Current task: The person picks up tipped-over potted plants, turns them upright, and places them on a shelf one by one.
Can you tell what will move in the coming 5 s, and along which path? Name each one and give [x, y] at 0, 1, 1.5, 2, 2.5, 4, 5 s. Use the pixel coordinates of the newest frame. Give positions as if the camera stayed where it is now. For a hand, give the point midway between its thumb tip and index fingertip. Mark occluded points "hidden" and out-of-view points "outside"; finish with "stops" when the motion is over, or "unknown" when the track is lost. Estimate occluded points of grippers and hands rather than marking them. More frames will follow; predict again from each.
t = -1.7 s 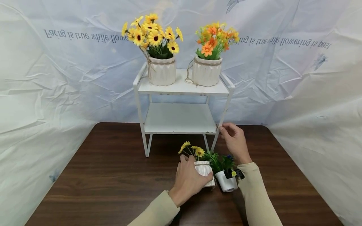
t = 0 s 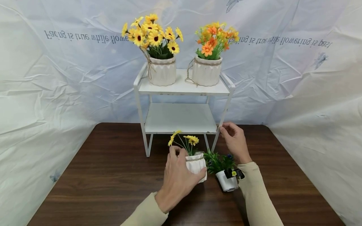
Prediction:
white ceramic pot with a few yellow daisies: [195, 164] [186, 147] [182, 137] [177, 129] [175, 123] [172, 107] [169, 109]
left hand: [198, 165] [191, 153] [187, 143] [181, 135] [179, 127] [175, 105] [167, 118]

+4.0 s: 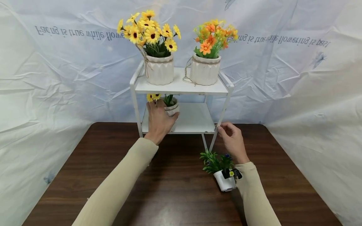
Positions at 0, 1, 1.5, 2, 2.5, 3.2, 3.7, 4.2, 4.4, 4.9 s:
left hand: [172, 105] [164, 118] [134, 112] [140, 123] [142, 126] stops
right hand: [219, 127] [218, 127] [220, 126] [220, 126] [221, 127] [222, 144] [221, 161] [223, 167] [223, 171] [222, 174]

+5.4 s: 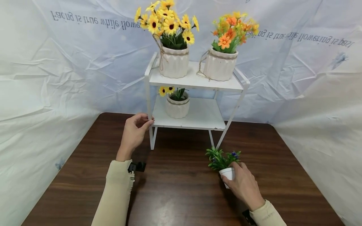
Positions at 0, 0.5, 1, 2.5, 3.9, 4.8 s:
small white pot with purple flowers: [227, 169] [228, 164] [226, 156] [221, 134] [209, 112] [209, 107]
right hand: [228, 174] [229, 169] [226, 162] [220, 137] [209, 115] [209, 107]

